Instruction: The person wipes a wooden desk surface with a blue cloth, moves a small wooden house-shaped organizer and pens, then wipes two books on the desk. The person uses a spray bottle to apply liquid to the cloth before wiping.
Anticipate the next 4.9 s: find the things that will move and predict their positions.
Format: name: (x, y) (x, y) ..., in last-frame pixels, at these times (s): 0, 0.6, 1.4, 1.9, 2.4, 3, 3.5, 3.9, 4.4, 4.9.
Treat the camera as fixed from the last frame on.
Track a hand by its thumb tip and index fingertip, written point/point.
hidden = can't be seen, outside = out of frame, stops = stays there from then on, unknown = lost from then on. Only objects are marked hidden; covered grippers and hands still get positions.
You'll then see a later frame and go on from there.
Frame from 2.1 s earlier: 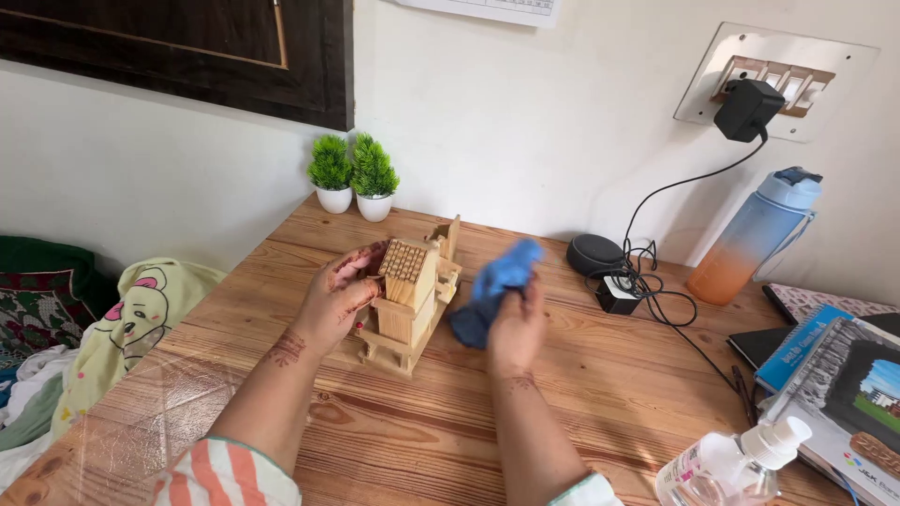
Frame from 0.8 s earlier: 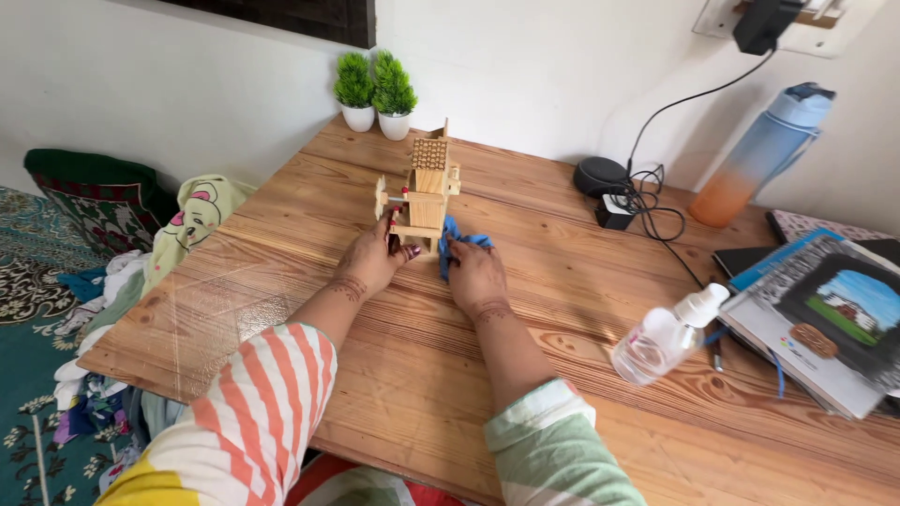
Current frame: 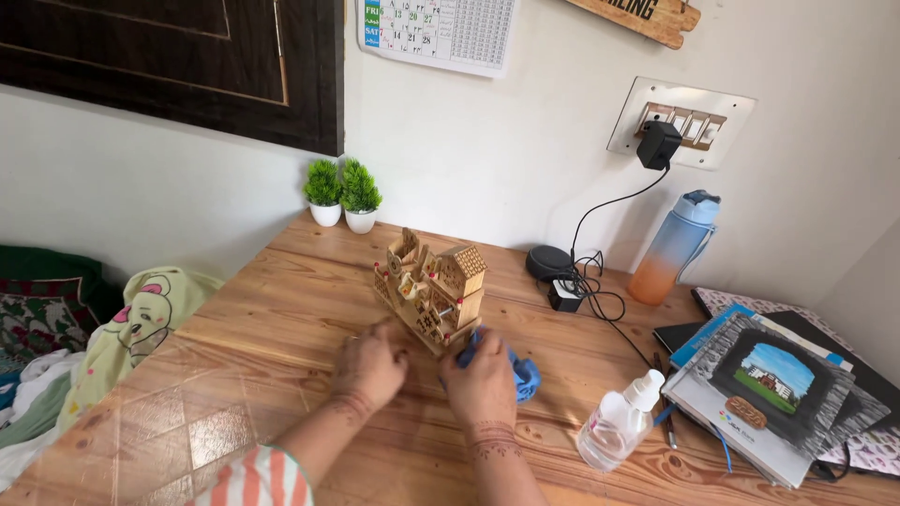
wooden house-shaped organizer: (430, 298) (425, 249) (428, 217) stops
blue cloth: (517, 372) (491, 368) stops
clear spray bottle: (619, 424) (619, 424) (619, 424) (619, 424) (610, 456) (625, 457) (539, 388) (537, 387) (544, 391) (546, 398)
dark maroon pen: (668, 422) (668, 422) (668, 422) (668, 422) hidden hidden hidden hidden (581, 414) (624, 414)
blue pen: hidden hidden hidden hidden hidden hidden hidden hidden (620, 403) (654, 435)
left hand: (404, 351)/(391, 321) (389, 281)/(371, 264) (398, 243)/(372, 238) (411, 301)/(380, 282) (460, 340)/(430, 319) (624, 493)/(618, 419) (536, 413)/(513, 384) (533, 413)/(511, 378) (541, 417)/(517, 377) (532, 423)/(524, 382)
right hand: (455, 349)/(477, 342) (459, 284)/(478, 287) (457, 255)/(477, 258) (459, 295)/(473, 298) (658, 366)/(645, 356) (643, 430)/(626, 421) (612, 410)/(633, 391) (633, 402)/(642, 396) (599, 439)/(592, 420) (645, 442)/(647, 423)

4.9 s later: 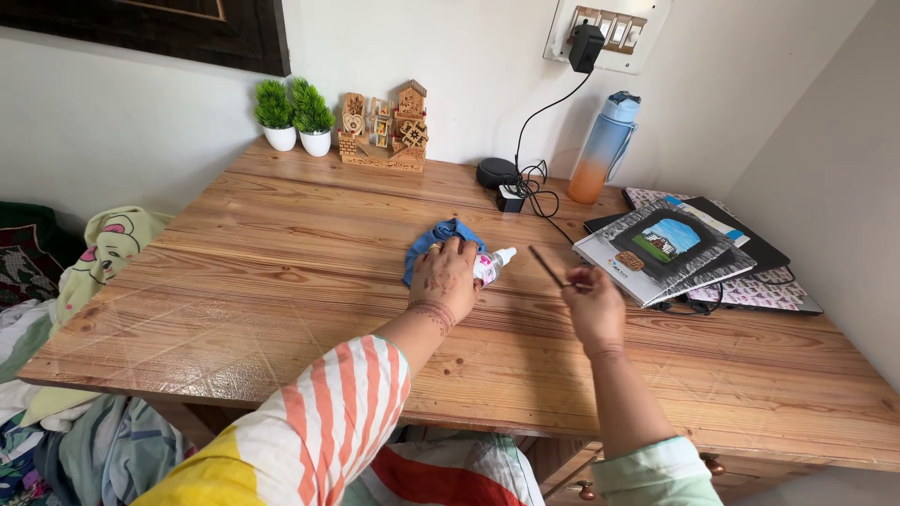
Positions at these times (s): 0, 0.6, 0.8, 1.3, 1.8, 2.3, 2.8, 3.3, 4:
clear spray bottle: (489, 267) (462, 280) (452, 285) stops
dark maroon pen: (548, 268) (474, 260) (453, 245) (399, 176) (383, 198) (339, 284) (294, 260) (366, 186) (341, 57)
blue pen: (574, 285) (498, 239) (475, 225) (420, 192) (392, 164) (388, 189) (377, 189) (371, 186) (346, 61)
left hand: (478, 285)/(470, 254) (490, 253)/(494, 252) (473, 236)/(473, 236) (414, 188)/(416, 202) (386, 163)/(387, 167) (384, 226)/(373, 217) (310, 255)/(295, 261) (371, 182)/(372, 181) (344, 61)/(343, 61)
right hand: (567, 291)/(569, 278) (493, 281)/(497, 266) (477, 267)/(488, 247) (435, 194)/(436, 202) (399, 163)/(403, 168) (403, 169)/(407, 176) (394, 175)/(394, 180) (384, 170)/(387, 171) (382, 150)/(379, 147)

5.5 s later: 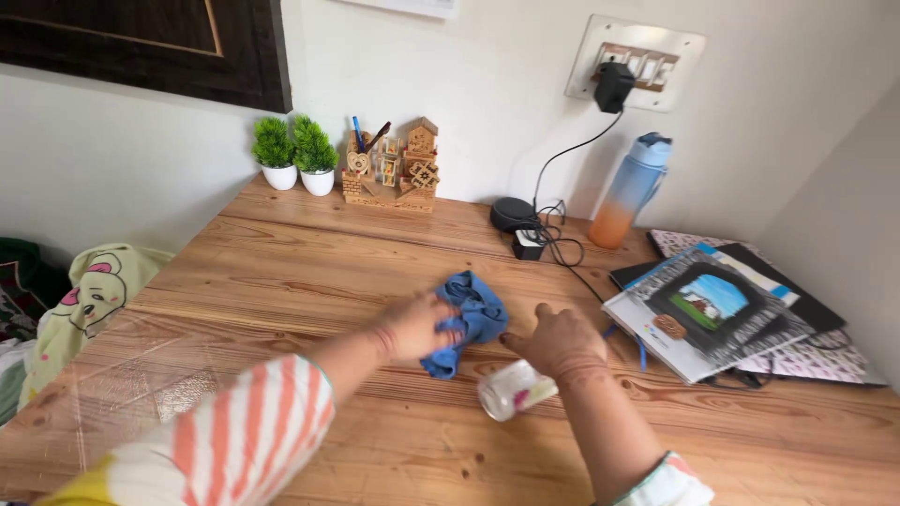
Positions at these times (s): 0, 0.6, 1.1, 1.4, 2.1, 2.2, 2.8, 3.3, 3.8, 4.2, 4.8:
blue cloth: (468, 316) (439, 323) (425, 338) (414, 290) (412, 238) (411, 247) (444, 317) (426, 278) (274, 315) (380, 235) (267, 226)
clear spray bottle: (516, 389) (571, 349) (583, 326) stops
left hand: (460, 332)/(457, 314) (434, 363)/(436, 332) (370, 331)/(352, 290) (309, 318)/(286, 284) (305, 322)/(282, 284) (304, 320)/(282, 282) (310, 319)/(287, 284) (307, 320)/(288, 286) (166, 322)/(145, 296) (163, 348)/(135, 310) (161, 343)/(136, 300)
right hand: (502, 331)/(540, 315) (578, 305)/(588, 258) (475, 330)/(466, 306) (384, 301)/(411, 280) (397, 245)/(415, 230) (395, 256)/(414, 240) (433, 337)/(442, 307) (396, 294)/(423, 272) (253, 336)/(261, 317) (360, 239)/(384, 226) (250, 232)/(259, 213)

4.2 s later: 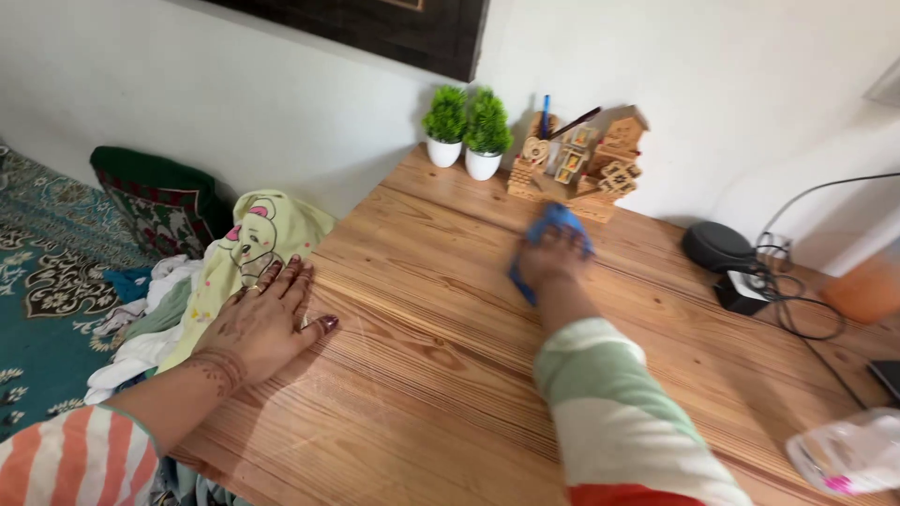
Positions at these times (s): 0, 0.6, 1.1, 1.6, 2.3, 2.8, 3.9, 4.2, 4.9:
blue cloth: (548, 236) (431, 204) (624, 272) (415, 280) (702, 384) (411, 438) (467, 243) (486, 283) (553, 331)
left hand: (331, 320)/(309, 272) (328, 313)/(310, 260) (324, 314)/(310, 265) (300, 285)/(296, 250) (324, 303)/(318, 270) (385, 344)/(347, 298) (399, 341)/(367, 296) (401, 341)/(370, 296) (393, 347)/(363, 303)
right hand: (525, 236)/(549, 226) (416, 207)/(424, 187) (604, 275)/(618, 257) (368, 300)/(403, 270) (666, 384)/(684, 360) (358, 493)/(382, 418) (435, 252)/(442, 230) (449, 296)/(457, 269) (511, 340)/(521, 307)

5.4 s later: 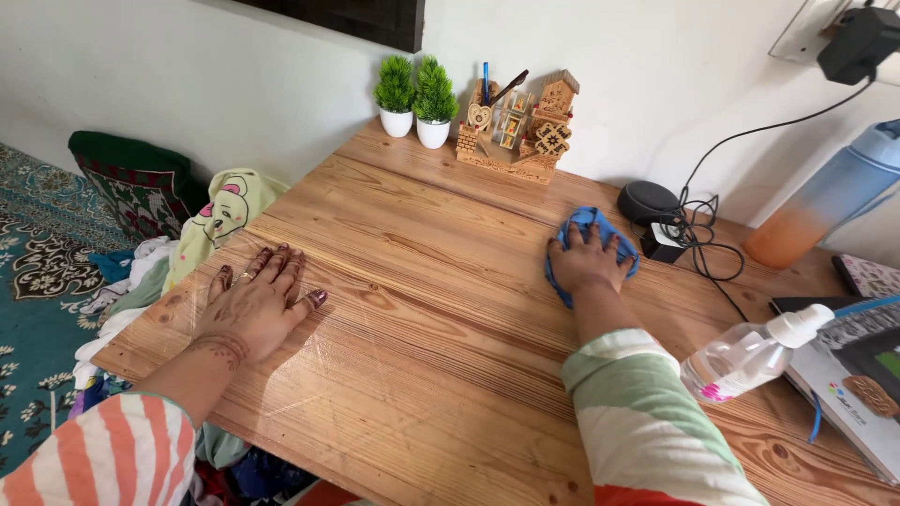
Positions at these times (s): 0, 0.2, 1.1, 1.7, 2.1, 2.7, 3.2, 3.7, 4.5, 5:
blue cloth: (589, 239) (608, 259) (363, 368) (656, 435) (374, 340) (638, 308) (415, 322) (453, 229) (588, 187) (649, 192)
round black speaker: (648, 202) (648, 202) (648, 202) (648, 202) (648, 202) (648, 202) (648, 202) (648, 202) (648, 202) (626, 189)
left hand: (318, 292)/(298, 260) (314, 292)/(299, 256) (321, 289)/(299, 250) (323, 280)/(301, 247) (315, 284)/(302, 247) (307, 289)/(304, 258) (308, 287)/(305, 252) (304, 281)/(293, 254) (269, 311)/(263, 279) unknown
right hand: (556, 237)/(571, 223) (571, 256)/(589, 243) (293, 417)/(324, 356) (594, 435)/(629, 402) (317, 376)/(333, 331) (605, 300)/(617, 283) (373, 353)/(389, 316) (419, 239)/(430, 217) (576, 179)/(582, 181) (621, 188)/(665, 175)

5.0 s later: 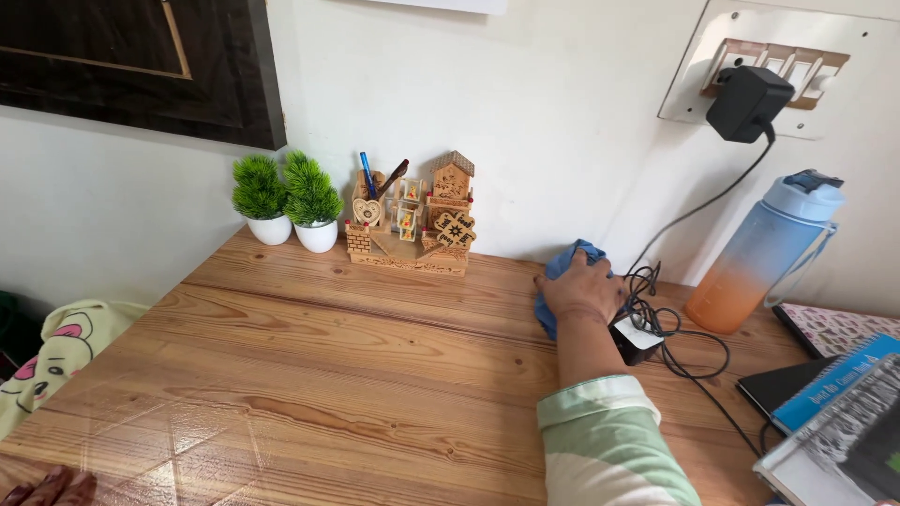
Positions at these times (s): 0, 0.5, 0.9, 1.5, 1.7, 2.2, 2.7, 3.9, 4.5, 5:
blue cloth: (570, 274) (566, 278) (498, 276) (387, 445) (331, 425) (359, 412) (410, 451) (395, 448) (359, 454) (312, 439)
round black speaker: (544, 285) (511, 277) (478, 270) (351, 412) (357, 372) (351, 376) (387, 428) (365, 371) (350, 389) (326, 366)
black and white adapter with cable: (636, 339) (636, 339) (587, 361) outside stops
right hand: (540, 276)/(582, 252) (539, 286)/(584, 255) (464, 304)/(512, 243) (358, 443)/(394, 374) (318, 469)/(300, 434) (352, 402)/(354, 339) (452, 335)/(445, 338) (377, 376)/(433, 341) (339, 399)/(399, 331) (314, 439)/(313, 421)

